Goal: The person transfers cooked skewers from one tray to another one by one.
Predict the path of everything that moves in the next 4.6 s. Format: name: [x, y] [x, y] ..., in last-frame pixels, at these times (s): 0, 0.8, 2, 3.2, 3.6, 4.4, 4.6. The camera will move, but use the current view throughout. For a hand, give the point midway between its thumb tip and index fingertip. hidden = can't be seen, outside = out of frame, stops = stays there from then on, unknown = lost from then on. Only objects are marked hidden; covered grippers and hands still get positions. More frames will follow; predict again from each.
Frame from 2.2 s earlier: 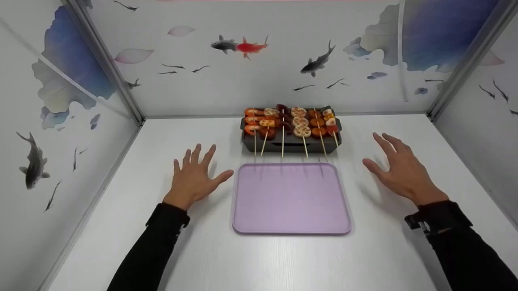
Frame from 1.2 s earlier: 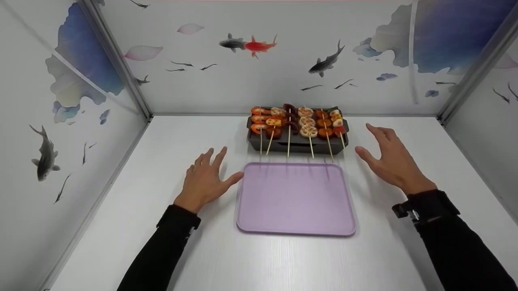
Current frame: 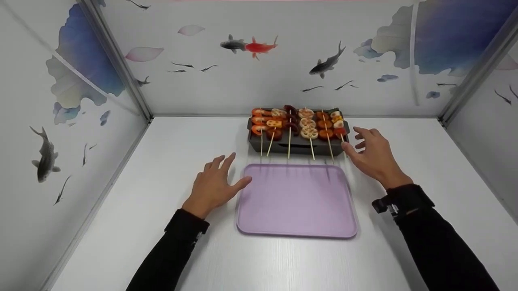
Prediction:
left hand: [246, 167] [252, 169] [252, 178] [246, 182] stops
right hand: [351, 138] [346, 138] [344, 144] [343, 143] [343, 142] [344, 145] [345, 148]

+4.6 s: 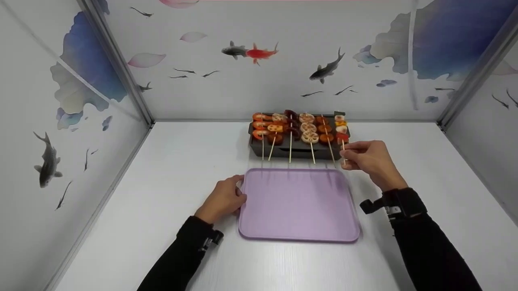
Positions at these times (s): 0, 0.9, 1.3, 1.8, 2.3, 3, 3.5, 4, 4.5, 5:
mixed vegetable skewer: [342, 129] [330, 138] [325, 143] [317, 147] [305, 156] [288, 172] [284, 178] [278, 185] [272, 188] [265, 192]
right hand: [346, 152] [335, 164] [331, 170] [324, 176] [312, 187] [299, 204] [294, 208] [288, 216] [281, 220] [274, 222]

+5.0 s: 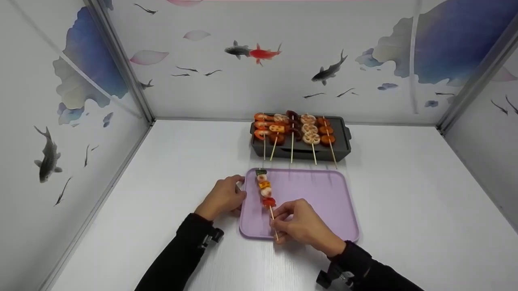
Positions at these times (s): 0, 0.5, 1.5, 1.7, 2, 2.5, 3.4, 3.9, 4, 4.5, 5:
mixed vegetable skewer: [266, 192] [261, 194] [253, 196] stops
right hand: [275, 222] [269, 225] [254, 229] [254, 228] [257, 226] [262, 221] [277, 200] [289, 182] [291, 179] [304, 170] [324, 157]

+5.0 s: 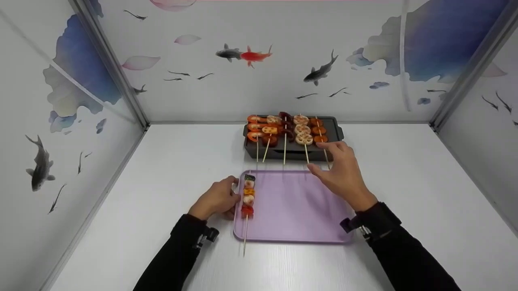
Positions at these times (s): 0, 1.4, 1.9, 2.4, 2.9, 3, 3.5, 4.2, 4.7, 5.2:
skewer of three orange-brown round slices: [319, 132] [319, 132] [318, 131] [318, 131] [318, 132] [318, 133] [318, 134] [316, 136] [310, 138] [305, 145]
right hand: [316, 157] [328, 152] [326, 152] [325, 153] [324, 155] [324, 155] [325, 155] [322, 161] [316, 167] [311, 178]

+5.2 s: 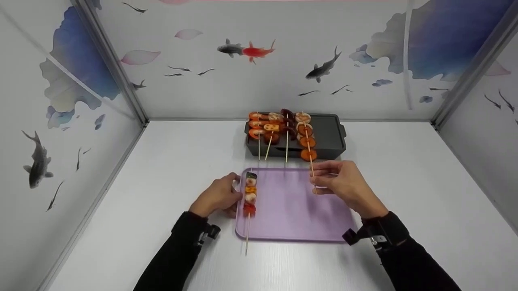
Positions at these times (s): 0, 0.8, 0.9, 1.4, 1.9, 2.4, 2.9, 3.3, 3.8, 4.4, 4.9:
skewer of three orange-brown round slices: [308, 143] [298, 156] [297, 158] [290, 165] [284, 172] [279, 180] [272, 186] [267, 193] [264, 194] stops
right hand: [314, 176] [307, 191] [306, 193] [300, 203] [295, 210] [290, 217] [282, 222] [276, 226] [271, 228] [262, 228] [262, 228]

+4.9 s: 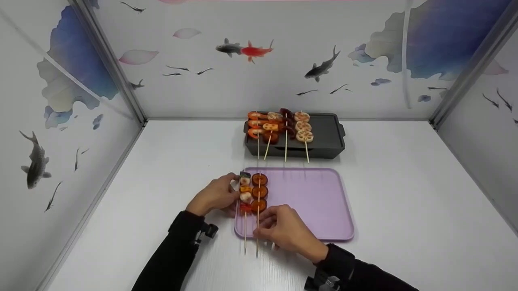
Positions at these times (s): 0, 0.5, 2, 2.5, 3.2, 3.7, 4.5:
right hand: [261, 228] [264, 227] [287, 195] [301, 177] [312, 156] [311, 150] [308, 148]

